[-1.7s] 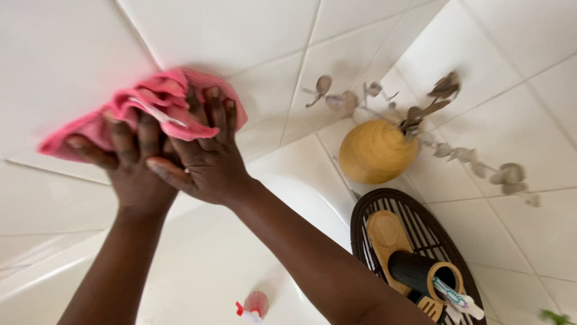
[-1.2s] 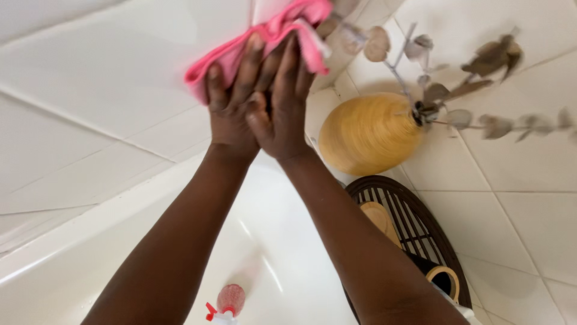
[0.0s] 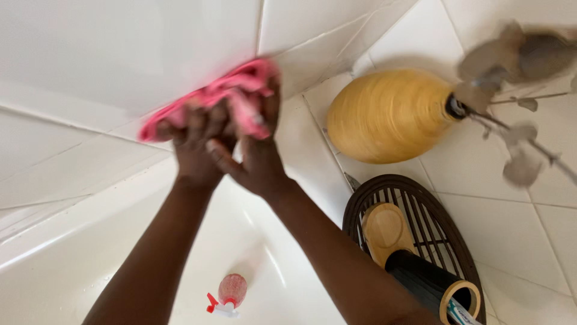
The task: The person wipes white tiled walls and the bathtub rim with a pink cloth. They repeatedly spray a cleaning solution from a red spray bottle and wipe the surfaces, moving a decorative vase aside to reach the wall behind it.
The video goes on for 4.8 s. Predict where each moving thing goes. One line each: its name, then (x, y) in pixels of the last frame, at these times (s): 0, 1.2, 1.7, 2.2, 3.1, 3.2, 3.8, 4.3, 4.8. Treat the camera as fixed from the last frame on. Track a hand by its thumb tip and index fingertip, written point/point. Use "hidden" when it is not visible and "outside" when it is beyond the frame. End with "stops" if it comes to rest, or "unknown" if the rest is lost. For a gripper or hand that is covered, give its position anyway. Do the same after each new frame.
pink cloth: (221, 95) (76, 76) hidden hidden (358, 222) (377, 210) (363, 310) outside (187, 323)
yellow vase with dried eucalyptus stems: (392, 116) (392, 116) (392, 116) (392, 116) (373, 117) (380, 112) (331, 163) (208, 235) (194, 249)
left hand: (239, 126)/(233, 103) (85, 142)/(40, 98) unknown
right hand: (213, 144)/(235, 94) (3, 172)/(93, 90) unknown

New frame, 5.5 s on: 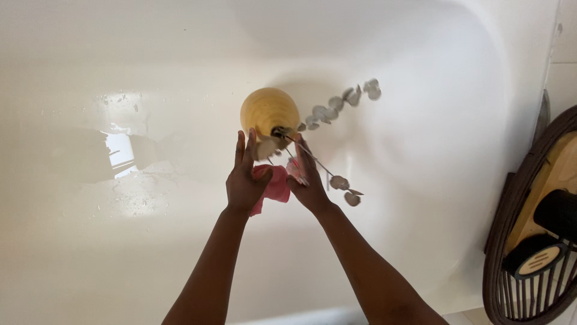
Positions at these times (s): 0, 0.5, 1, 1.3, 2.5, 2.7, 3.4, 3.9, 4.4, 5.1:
pink cloth: (272, 185) (274, 193) (272, 229) (302, 305) hidden hidden hidden hidden hidden hidden
pink spray bottle with red and white trigger: (297, 170) (297, 170) (320, 205) (376, 274) hidden hidden hidden hidden hidden hidden
left hand: (268, 174)/(249, 132) (269, 178)/(244, 141) (250, 213)/(255, 212) (285, 290)/(288, 276) unknown
right hand: (293, 178)/(298, 140) (300, 180)/(311, 165) (324, 213)/(329, 202) (381, 290)/(386, 273) unknown

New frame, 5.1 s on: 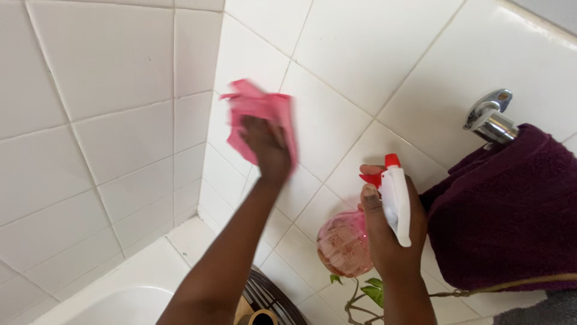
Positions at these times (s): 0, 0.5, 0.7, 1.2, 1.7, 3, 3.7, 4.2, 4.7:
pink cloth: (261, 117) (264, 60) (315, 127) (303, 85) (213, 174) (255, 163) (277, 170) (280, 149) hidden
pink spray bottle with red and white trigger: (362, 230) (353, 226) (352, 225) (339, 228) (288, 243) (275, 233) (307, 244) (319, 245) (320, 250)
left hand: (286, 119)/(266, 102) (289, 56)/(274, 27) (347, 147)/(341, 112) (351, 110)/(344, 87) (231, 181)/(212, 169) (260, 173)/(245, 162) (300, 182)/(280, 157) (309, 167)/(295, 147) unknown
right hand: (367, 185)/(371, 169) (362, 184)/(364, 166) (359, 184)/(362, 170) (349, 196)/(355, 179) (288, 210)/(297, 195) (275, 212)/(291, 199) (313, 221)/(314, 201) (323, 220)/(323, 196) (324, 227)/(322, 203)

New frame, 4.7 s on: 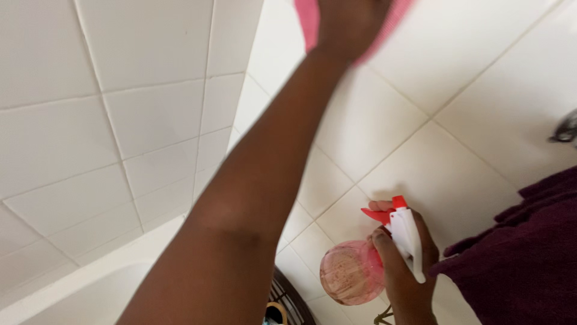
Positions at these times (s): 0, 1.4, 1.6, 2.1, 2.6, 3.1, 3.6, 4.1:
pink cloth: hidden (230, 210) (245, 221) (280, 203) (284, 207) (200, 277) outside outside
pink spray bottle with red and white trigger: (368, 262) (316, 260) (312, 256) (328, 250) (318, 256) outside outside outside
right hand: (379, 235)/(381, 205) (321, 219)/(324, 201) (316, 220)/(321, 204) (330, 218)/(335, 202) (316, 224)/(318, 204) (256, 286)/(266, 259) outside outside

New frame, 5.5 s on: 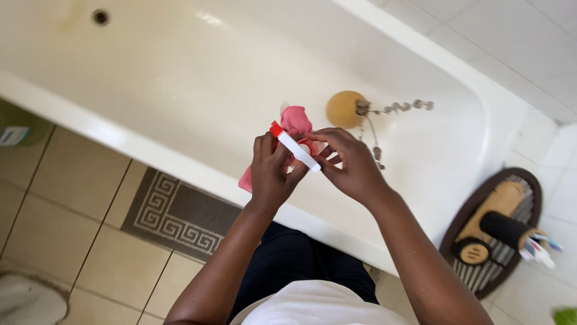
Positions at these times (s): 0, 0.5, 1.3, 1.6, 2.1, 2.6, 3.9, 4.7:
pink cloth: (290, 128) (175, 156) (178, 144) (176, 146) (179, 177) (216, 188) hidden hidden
pink spray bottle with red and white trigger: (299, 152) (186, 167) (188, 151) (185, 150) (176, 156) stops
yellow vase with dried eucalyptus stems: (346, 109) (346, 109) (346, 109) (346, 109) (346, 109) (346, 109) (349, 100) (409, 111)
left hand: (311, 164)/(298, 136) (171, 178)/(144, 167) (164, 169)/(137, 156) (163, 171)/(133, 159) (166, 190)/(136, 185) (228, 205)/(218, 182) (353, 112)/(357, 81) (433, 127)/(445, 84)
right hand: (316, 164)/(307, 135) (216, 195)/(204, 176) (213, 211)/(203, 197) (215, 209)/(205, 195) (221, 207)/(214, 194) (247, 203)/(244, 192) (365, 113)/(376, 98) (434, 129)/(459, 106)

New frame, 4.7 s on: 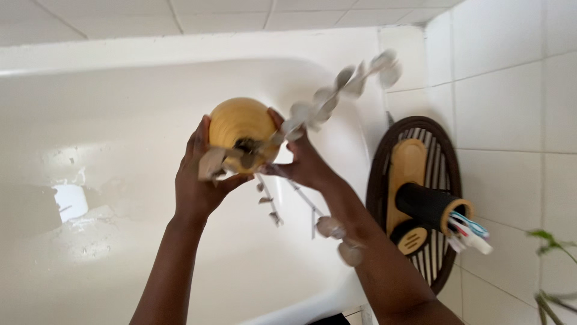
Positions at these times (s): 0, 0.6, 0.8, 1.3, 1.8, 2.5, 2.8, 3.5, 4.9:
pink cloth: hidden hidden hidden hidden hidden (152, 308) (152, 308) (152, 308) outside
yellow vase with dried eucalyptus stems: (243, 134) (402, 49) (413, 49) (406, 57) (413, 53) (413, 53) (413, 53) hidden hidden
left hand: (254, 178)/(206, 116) (414, 101)/(395, 5) (425, 90)/outside (421, 92)/(416, 22) (309, 196)/(280, 151) outside outside outside outside
right hand: (261, 175)/(270, 112) (449, 72)/(466, 15) (462, 57)/(477, 20) (455, 62)/(474, 42) (452, 104)/(486, 97) outside/(246, 307) outside outside outside

